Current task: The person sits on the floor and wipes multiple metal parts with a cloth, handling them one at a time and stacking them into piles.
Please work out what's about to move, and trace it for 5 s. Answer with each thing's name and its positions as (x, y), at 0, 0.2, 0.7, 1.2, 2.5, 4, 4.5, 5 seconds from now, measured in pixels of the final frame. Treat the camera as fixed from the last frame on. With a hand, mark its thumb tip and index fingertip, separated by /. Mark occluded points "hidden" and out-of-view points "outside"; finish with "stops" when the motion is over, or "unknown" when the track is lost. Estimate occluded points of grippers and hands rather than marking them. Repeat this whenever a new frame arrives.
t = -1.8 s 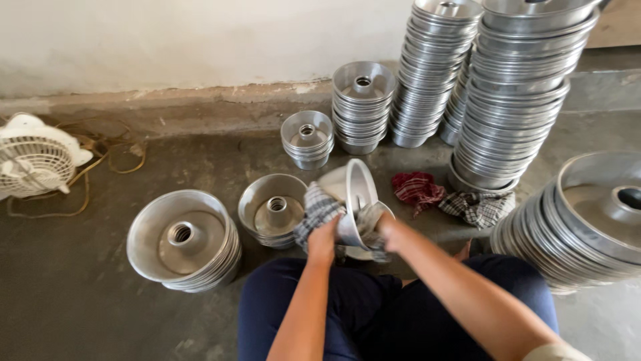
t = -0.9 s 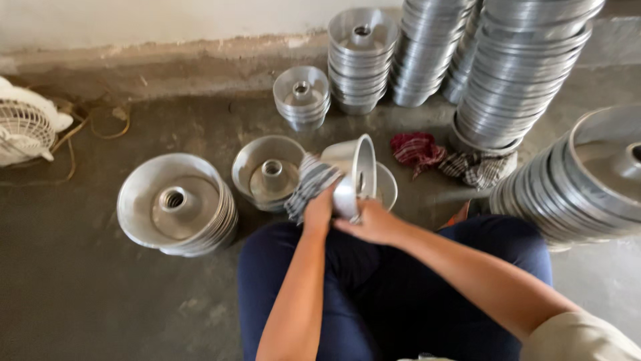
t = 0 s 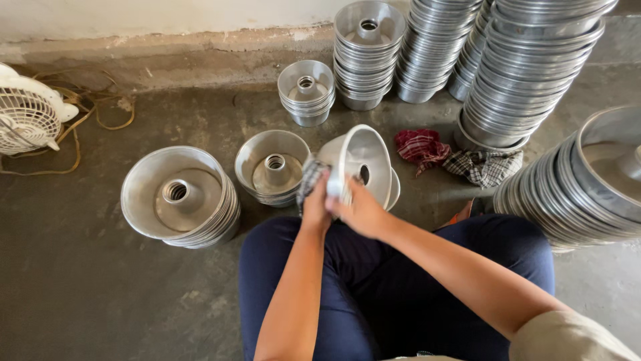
aluminum tube cake pan: (355, 168) (353, 163) (355, 163) (358, 159) (360, 165) (288, 134) (163, 184) (172, 188)
gray and white checkered cloth: (311, 180) (310, 178) (315, 175) (313, 171) (321, 178) (221, 209) (111, 279) (211, 211)
black and white plaid cloth: (350, 191) (358, 189) (364, 189) (363, 186) hidden (346, 158) (221, 197) (287, 145)
left hand: (326, 172)/(334, 168) (324, 172)/(332, 170) (333, 170)/(336, 163) (327, 166)/(337, 165) (346, 173)/(346, 162) (239, 184)/(235, 174) (124, 241)/(139, 247) (241, 196)/(235, 192)
right hand: (334, 194)/(336, 179) (340, 197)/(346, 190) (350, 192)/(354, 186) (346, 198)/(351, 189) (352, 190)/(355, 182) (326, 142)/(327, 130) (194, 169)/(205, 157) (269, 145)/(278, 131)

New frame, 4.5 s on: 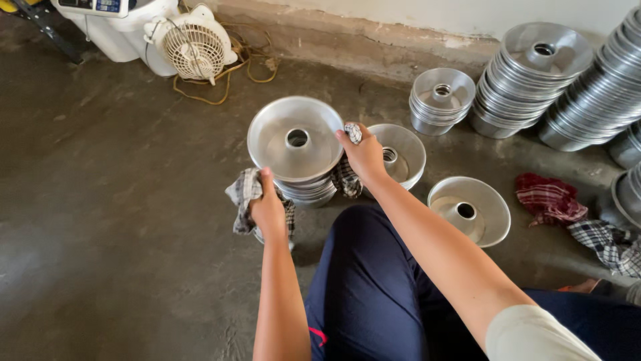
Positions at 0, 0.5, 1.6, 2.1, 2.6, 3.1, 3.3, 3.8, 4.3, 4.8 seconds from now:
aluminum tube cake pan: (392, 156) (392, 156) (432, 146) (500, 168) (496, 169) (494, 169) (494, 168) (493, 165) (494, 192) (494, 195)
gray and white checkered cloth: (246, 198) (330, 175) (372, 158) (423, 170) (420, 171) (419, 170) (420, 169) (422, 175) (448, 184) (453, 181)
black and white plaid cloth: (349, 165) (423, 139) (489, 161) (581, 179) (576, 186) (573, 185) (571, 186) (526, 225) (544, 168) (507, 223)
left hand: (268, 172)/(270, 181) (362, 172)/(355, 166) (400, 156)/(385, 163) (445, 179)/(433, 186) (437, 180)/(429, 185) (435, 180)/(427, 185) (437, 178)/(429, 184) (446, 152)/(458, 156) (498, 197)/(492, 169) (502, 198)/(489, 151)
right hand: (339, 132)/(348, 126) (406, 134)/(418, 124) (472, 157)/(476, 144) (548, 194)/(557, 188) (539, 196)/(549, 194) (541, 197)/(547, 194) (541, 197)/(548, 192) (532, 195)/(547, 192) (496, 174)/(485, 160) (496, 173)/(483, 172)

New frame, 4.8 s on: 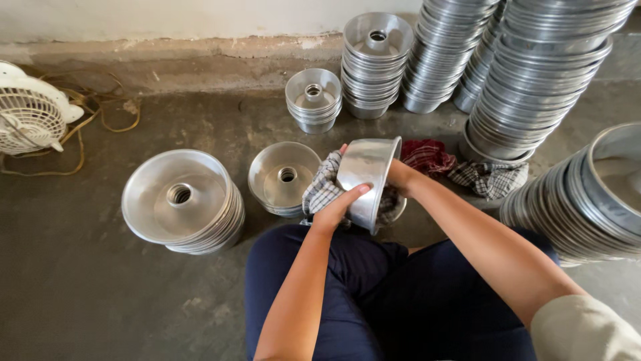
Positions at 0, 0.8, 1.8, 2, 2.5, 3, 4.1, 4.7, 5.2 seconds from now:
aluminum tube cake pan: (369, 183) (377, 169) (375, 164) (359, 174) (360, 177) (360, 173) (358, 166) (367, 172) (355, 172)
gray and white checkered cloth: (324, 187) (323, 188) (322, 183) (302, 186) (300, 187) (297, 189) (314, 189) (322, 193) (329, 202)
black and white plaid cloth: (389, 203) (384, 137) (386, 143) (347, 206) (346, 210) (347, 206) (373, 178) (387, 145) (393, 180)
left hand: (367, 189)/(345, 149) (350, 176)/(353, 171) (348, 176)/(350, 177) (317, 165)/(331, 166) (314, 167)/(328, 168) (309, 164)/(326, 163) (351, 173)/(345, 170) (363, 186)/(338, 155) (306, 157)/(323, 157)
right hand: (364, 162)/(356, 163) (379, 142)/(348, 152) (364, 156)/(358, 155) (331, 224)/(338, 194) (332, 224)/(341, 196) (337, 223)/(338, 195) (359, 181)/(353, 185) (379, 148)/(357, 155) (383, 206)/(387, 192)

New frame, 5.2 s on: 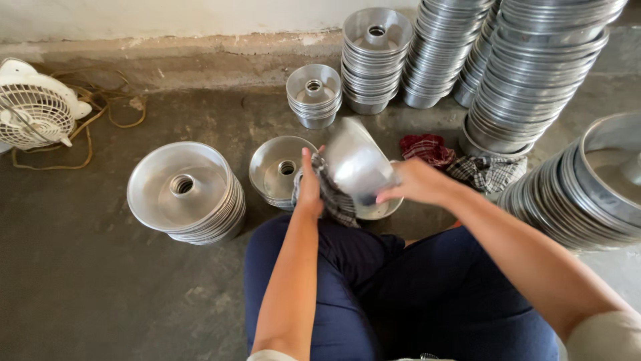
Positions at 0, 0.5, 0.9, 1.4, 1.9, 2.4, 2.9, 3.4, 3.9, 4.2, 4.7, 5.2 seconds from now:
aluminum tube cake pan: (358, 165) (371, 161) (355, 158) (348, 159) (363, 182) (385, 186) (344, 167) (358, 168) (320, 141) (192, 162) (184, 186) (184, 186)
gray and white checkered cloth: (332, 196) (353, 218) (321, 184) (309, 179) (314, 183) (351, 192) (302, 199) (343, 192) (230, 206) (126, 261) (146, 261) (245, 204)
black and white plaid cloth: (395, 172) (441, 124) (373, 155) (382, 146) (394, 174) (387, 147) (402, 159) (407, 183) (371, 162) (244, 177) (279, 165) (317, 165)
left hand: (309, 151)/(326, 151) (316, 161)/(333, 154) (345, 169)/(354, 171) (332, 161)/(340, 159) (333, 163)/(340, 166) (382, 190)/(370, 192) (307, 173)/(321, 166) (385, 195)/(376, 188) (266, 171)/(232, 161) (145, 210)/(127, 206) (194, 213)/(171, 204) (264, 179)/(263, 179)
right hand: (385, 198)/(389, 184) (420, 141)/(422, 132) (350, 169)/(356, 158) (381, 153)/(374, 153) (392, 172)/(384, 165) (388, 143)/(381, 140) (371, 183)/(377, 157) (388, 150)/(394, 147) (364, 149)/(365, 127) (233, 162)/(226, 137) (271, 148)/(271, 138) (310, 178)/(322, 166)

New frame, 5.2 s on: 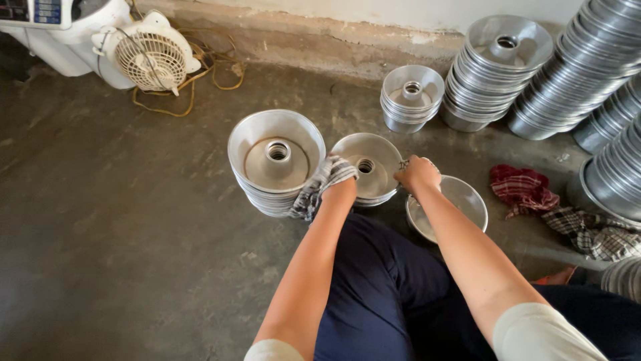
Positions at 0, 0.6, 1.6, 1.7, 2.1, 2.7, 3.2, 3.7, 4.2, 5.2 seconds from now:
aluminum tube cake pan: (365, 166) (391, 152) (468, 171) (467, 171) (469, 170) (475, 178) (466, 180) (462, 181) (480, 187) (460, 176)
gray and white checkered cloth: (322, 183) (334, 175) (390, 187) (390, 187) (391, 186) (410, 183) (412, 189) (416, 193) (402, 188) (406, 183)
black and white plaid cloth: (406, 164) (438, 175) (534, 183) (533, 184) (533, 190) (522, 159) (492, 178) (462, 202) (453, 168) (465, 207)
left hand: (348, 165)/(346, 164) (353, 162)/(348, 159) (417, 178)/(417, 176) (418, 178)/(416, 177) (427, 174)/(421, 173) (458, 174)/(437, 147) (466, 195)/(441, 148) (465, 196)/(441, 156) (428, 176)/(434, 178) (453, 186)/(437, 151)
right hand: (394, 176)/(409, 167) (429, 163)/(435, 148) (510, 199)/(520, 190) (510, 199)/(520, 191) (512, 199)/(524, 194) (499, 176)/(506, 164) (454, 195)/(452, 174) (481, 179)/(466, 174) (465, 153)/(431, 161) (441, 199)/(431, 199)

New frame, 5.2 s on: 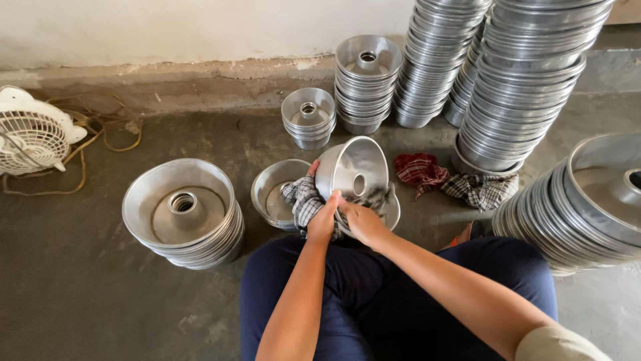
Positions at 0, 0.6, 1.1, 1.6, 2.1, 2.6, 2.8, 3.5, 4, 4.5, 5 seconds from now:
aluminum tube cake pan: (353, 178) (361, 188) (361, 193) (351, 178) (364, 185) (355, 189) (366, 179) (339, 170) (337, 177) (352, 173) (344, 164)
gray and white checkered cloth: (303, 199) (320, 202) (319, 207) (306, 201) (308, 200) (325, 220) (319, 218) (307, 201) (301, 200) (306, 199) (277, 198)
black and white plaid cloth: (366, 204) (383, 178) (389, 171) (353, 211) (338, 190) (382, 182) (410, 140) (379, 175) (372, 177) (388, 180) (400, 195)
left hand: (343, 190)/(322, 162) (364, 205)/(342, 167) (367, 209)/(344, 168) (339, 191)/(316, 167) (328, 189)/(338, 187) (307, 169)/(325, 165) (316, 168)/(334, 170) (324, 178)/(340, 182) (322, 176)/(334, 174) (327, 174)/(327, 179) (292, 168)/(290, 161)
right hand: (344, 203)/(337, 205) (350, 197)/(346, 187) (349, 189)/(342, 183) (362, 202)/(362, 207) (325, 207)/(328, 183) (373, 202)/(375, 195) (394, 143)/(388, 149) (350, 198)/(345, 178) (374, 174)/(368, 186) (398, 151)/(385, 165) (392, 175)/(384, 167)

